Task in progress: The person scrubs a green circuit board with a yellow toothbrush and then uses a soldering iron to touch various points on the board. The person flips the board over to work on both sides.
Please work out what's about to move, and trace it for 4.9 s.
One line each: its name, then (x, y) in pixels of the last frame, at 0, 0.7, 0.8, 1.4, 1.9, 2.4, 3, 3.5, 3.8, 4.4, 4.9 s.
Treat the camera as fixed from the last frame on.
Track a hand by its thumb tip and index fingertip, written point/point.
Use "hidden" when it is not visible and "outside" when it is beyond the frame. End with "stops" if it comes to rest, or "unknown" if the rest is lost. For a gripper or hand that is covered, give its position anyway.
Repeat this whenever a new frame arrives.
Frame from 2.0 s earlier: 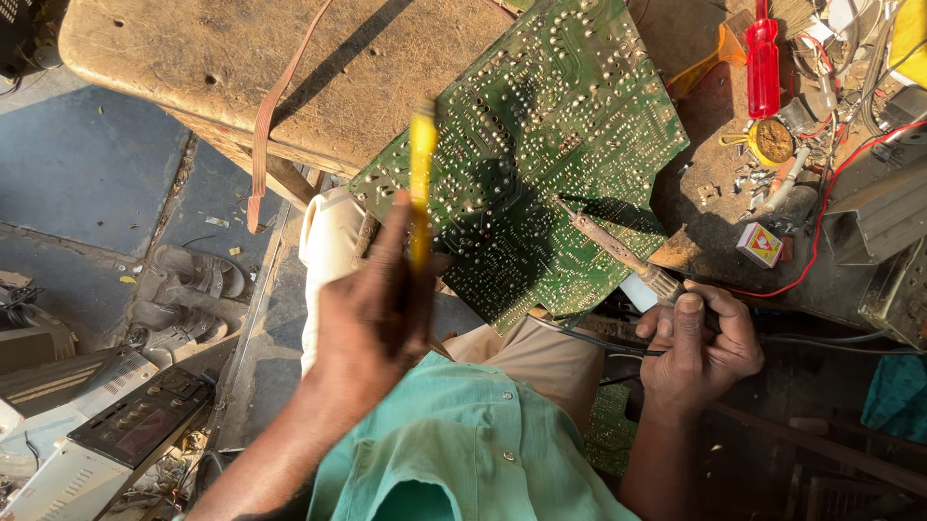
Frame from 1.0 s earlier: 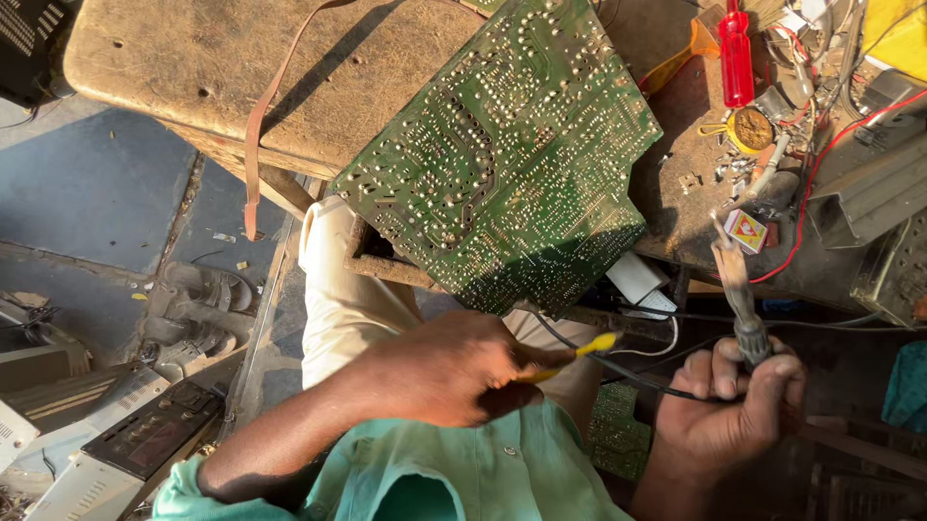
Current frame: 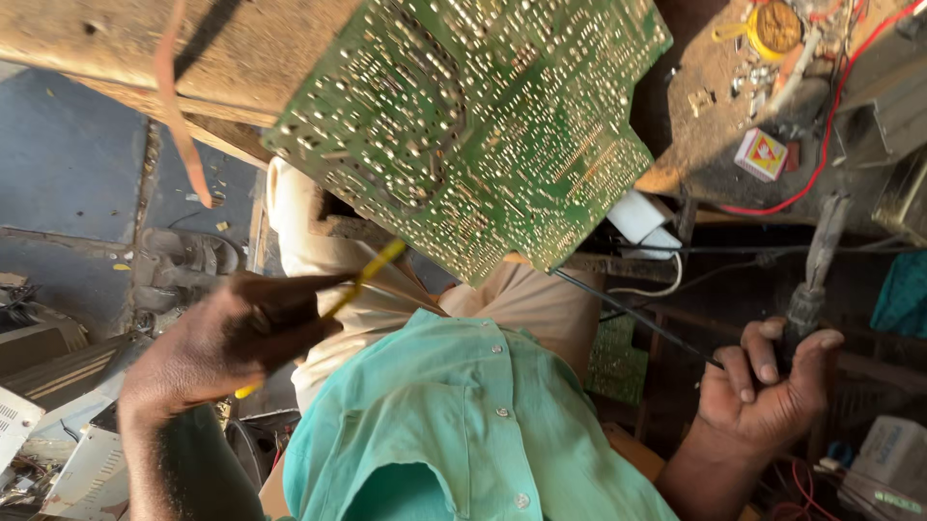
large green circuit board: (485, 104) (485, 104) (485, 104) (485, 104) (485, 104) (485, 104) (471, 101) (486, 80) (484, 77) (508, 49) (529, 21)
yellow toothbrush: (330, 311) (388, 327) (386, 327) (327, 317) (379, 253) (283, 236) (336, 210) (377, 190) stops
soldering iron: (810, 294) (888, 327) (910, 399) (871, 245) (840, 181) (817, 193) stops
left hand: (335, 336)/(360, 275) (418, 336)/(434, 252) (411, 334)/(430, 254) (365, 323)/(384, 262) (385, 272)/(390, 228) (262, 276)/(267, 233) (379, 232)/(374, 213) (456, 199)/(463, 186) (472, 170)/(479, 151) (503, 141)/(526, 128) (535, 130)/(570, 122)
right hand: (832, 348)/(818, 341) (897, 382)/(873, 362) outside/(896, 403) (913, 277)/(905, 275) (822, 224)/(841, 223) (765, 255)/(795, 241) (437, 274)/(466, 230) (453, 279)/(506, 221) (458, 274)/(509, 218) (502, 243)/(559, 191) (550, 217)/(614, 162)

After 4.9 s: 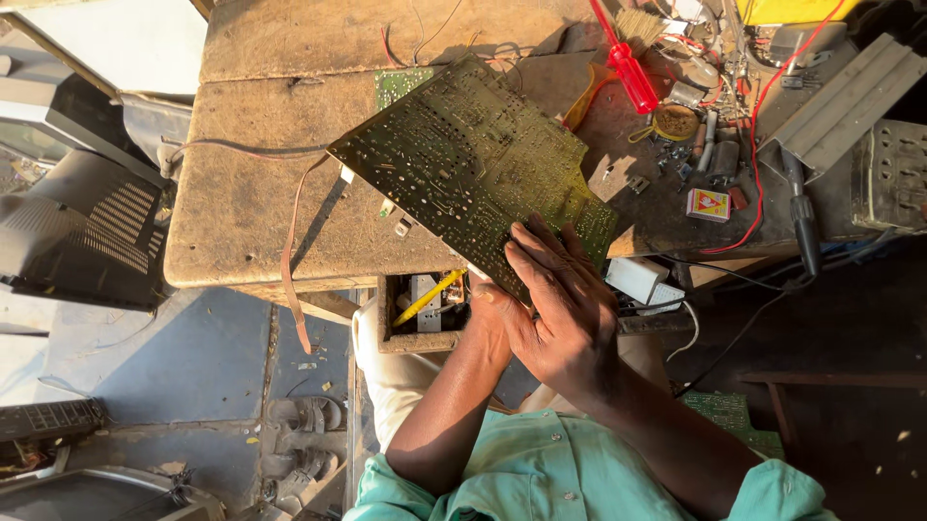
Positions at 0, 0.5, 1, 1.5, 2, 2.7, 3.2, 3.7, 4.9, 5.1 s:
large green circuit board: (475, 174) (470, 167) (470, 171) (474, 172) (473, 173) (474, 195) (441, 227) stops
left hand: (512, 234)/(539, 221) (539, 259)/(535, 231) (495, 244)/(521, 224) (479, 234)/(508, 218) (477, 239)/(505, 223) (481, 249)/(512, 237) (473, 290)/(507, 278) (471, 290)/(506, 280) (483, 294)/(517, 287) (484, 295)/(516, 289)
right hand: (492, 288)/(514, 245) (484, 287)/(511, 239) (489, 280)/(513, 238) (492, 279)/(518, 238) (496, 277)/(521, 238) (481, 312)/(512, 264) (429, 356)/(456, 311) (425, 360)/(447, 321) (431, 361)/(452, 322) (433, 360)/(454, 322)

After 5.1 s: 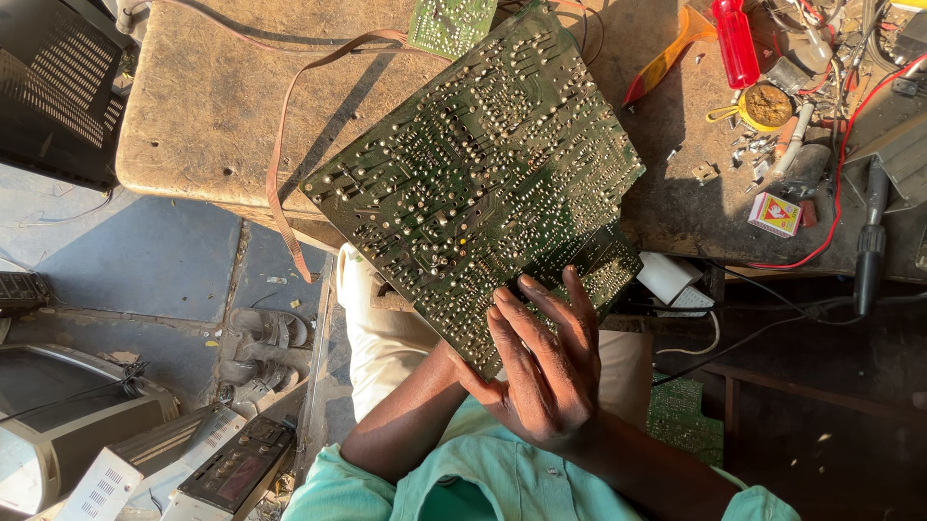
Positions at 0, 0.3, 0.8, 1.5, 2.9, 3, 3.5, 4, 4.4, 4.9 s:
large green circuit board: (481, 185) (481, 187) (485, 188) (501, 186) (525, 179) (524, 180) (522, 182) (534, 186) (537, 174) (543, 177)
left hand: (514, 265)/(552, 264) (516, 265)/(554, 265) (519, 264)/(556, 264) (527, 244)/(563, 244) (534, 236)/(566, 233) (532, 236)/(562, 233) (525, 237)/(556, 233) (521, 235)/(549, 231) (504, 237)/(531, 230) (505, 224)/(531, 214)
right hand: (462, 345)/(498, 309) (463, 347)/(501, 310) (468, 347)/(505, 309) (493, 347)/(532, 304) (540, 326)/(583, 279) (539, 326)/(581, 279) (547, 332)/(589, 288) (574, 331)/(615, 281) (589, 312)/(634, 264) (583, 320)/(628, 271)

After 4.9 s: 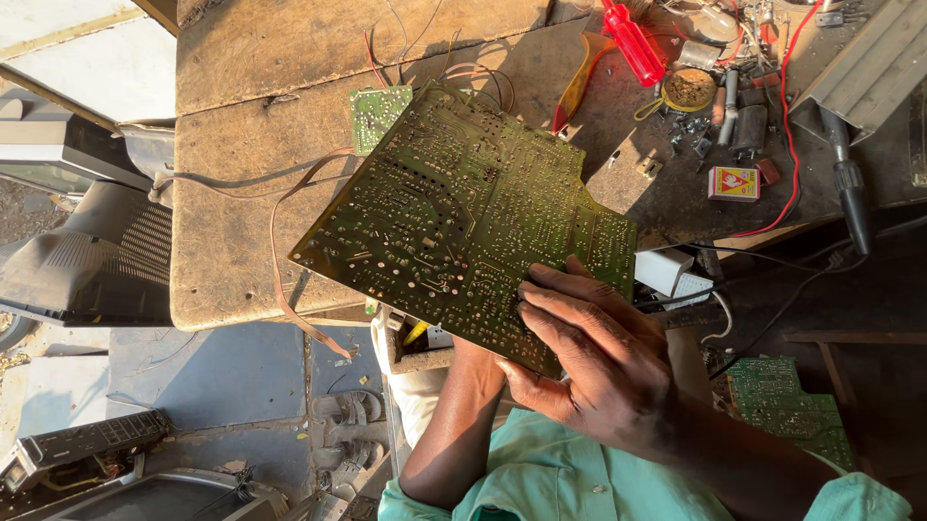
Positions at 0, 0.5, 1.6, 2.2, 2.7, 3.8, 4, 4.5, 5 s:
large green circuit board: (475, 226) (452, 235) (422, 247) stops
small electronic component with metal pins: hidden hidden (480, 367) (510, 337) (550, 332) (552, 337) (552, 338) (720, 190) (694, 201)
left hand: (471, 270)/(492, 254) (433, 327)/(412, 308) (483, 382)/(447, 351) (493, 344)/(495, 327) (526, 339)/(530, 323) (536, 337)/(532, 318) (542, 338)/(535, 317) (382, 363)/(379, 358) (302, 364)/(279, 350)
right hand: (507, 358)/(526, 307) (498, 352)/(516, 309) (449, 352)/(451, 332) (478, 407)/(500, 349) (550, 339)/(560, 324) (555, 345)/(562, 331) (554, 347)/(561, 336) (715, 197)/(726, 185) (687, 220)/(705, 207)

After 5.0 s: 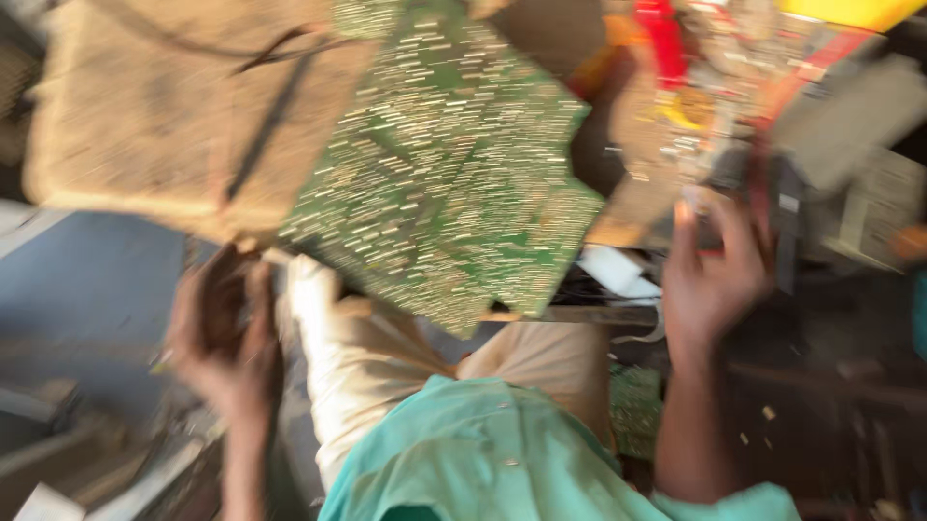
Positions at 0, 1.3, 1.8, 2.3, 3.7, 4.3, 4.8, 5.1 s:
large green circuit board: (446, 181) (517, 58) (518, 39) (501, 55) (486, 37) (443, 179) (446, 200) (450, 199)
left hand: (260, 271)/(233, 248) (365, 54)/outside outside (344, 16)/outside outside (296, 216)/(304, 202) (428, 312)/(433, 304) (472, 330)/(481, 308)
right hand: (681, 213)/(700, 204) (677, 126)/(648, 110) (691, 110)/(678, 93) (668, 128)/(643, 110) (603, 175)/(634, 112) (545, 295)/(565, 272) (523, 309)/(546, 289) (526, 308)/(550, 288)

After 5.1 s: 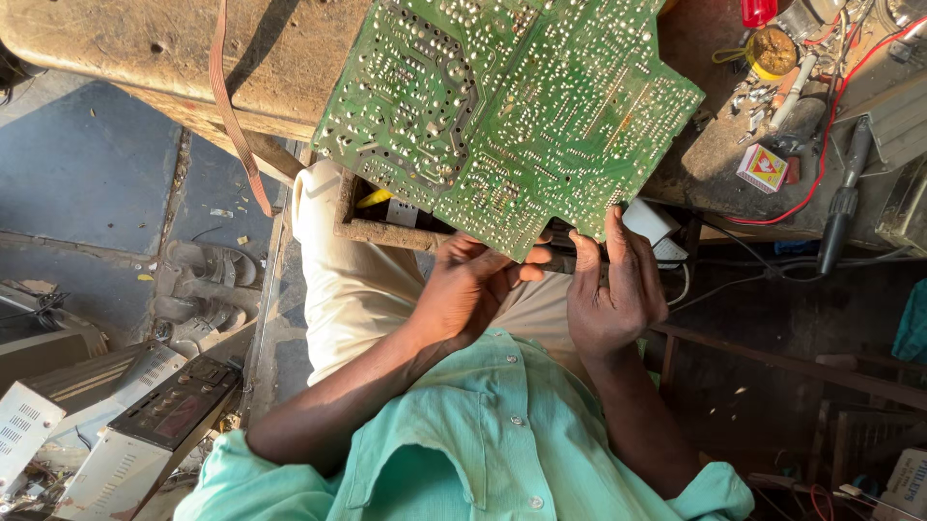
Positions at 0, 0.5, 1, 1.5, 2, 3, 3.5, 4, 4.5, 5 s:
soldering iron: (843, 200) (843, 200) (854, 200) (880, 226) outside (713, 276) (692, 289) (686, 280) (673, 282) (667, 280)
left hand: (510, 247)/(523, 223) (531, 217)/(542, 215) (531, 237)/(541, 211) (514, 258)/(518, 238) (521, 254)/(522, 223) (534, 258)/(538, 237) (531, 263)/(536, 238) (529, 264)/(534, 232) (534, 267)/(533, 242) (540, 265)/(536, 233)
right hand: (579, 225)/(615, 203) (598, 241)/(643, 208) (829, 244)/(864, 244) (883, 265)/(884, 264) outside (744, 310)/(762, 288) (717, 349)/(718, 309) (703, 327)/(715, 292) (701, 342)/(697, 294) (685, 344)/(692, 293)

